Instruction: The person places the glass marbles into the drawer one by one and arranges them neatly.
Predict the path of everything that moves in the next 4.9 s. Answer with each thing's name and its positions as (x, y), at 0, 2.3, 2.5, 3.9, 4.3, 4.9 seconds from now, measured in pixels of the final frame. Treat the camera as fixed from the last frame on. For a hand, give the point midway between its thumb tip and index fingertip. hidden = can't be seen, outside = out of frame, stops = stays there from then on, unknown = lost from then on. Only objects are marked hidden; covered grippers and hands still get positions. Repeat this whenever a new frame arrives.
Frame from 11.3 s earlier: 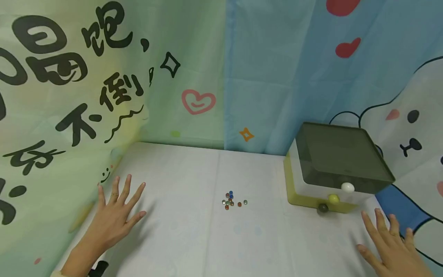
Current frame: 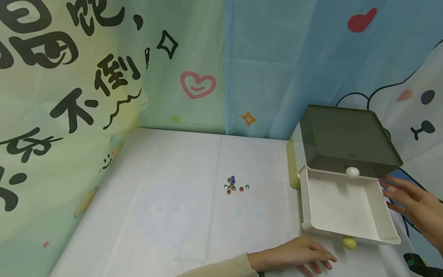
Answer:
left hand: (335, 255) (237, 178) stops
right hand: (384, 180) (381, 196) (380, 193) unknown

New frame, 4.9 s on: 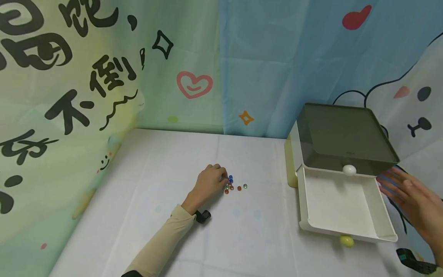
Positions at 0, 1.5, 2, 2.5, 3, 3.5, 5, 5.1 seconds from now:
reddish glass marble: hidden hidden hidden hidden hidden (227, 177) (229, 168) (230, 168)
left hand: (232, 178) (232, 177) (232, 177) (232, 177) (232, 177) (232, 176) (234, 167) (236, 167)
right hand: (394, 173) (369, 191) unknown

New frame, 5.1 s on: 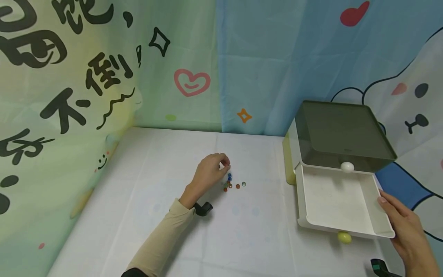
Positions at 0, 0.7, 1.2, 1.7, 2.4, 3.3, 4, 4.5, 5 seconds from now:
reddish glass marble: (228, 166) (235, 169) (249, 168) (266, 167) hidden hidden hidden hidden hidden
left hand: (234, 165) (241, 168) (253, 167) (270, 168) (303, 173) (330, 190) (330, 197) (325, 195) (326, 197)

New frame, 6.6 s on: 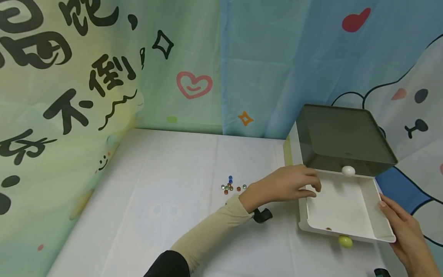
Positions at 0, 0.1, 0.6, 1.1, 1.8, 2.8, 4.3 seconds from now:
left hand: (318, 193) (315, 192) (294, 185) (270, 185) (244, 186) (228, 184) (229, 185)

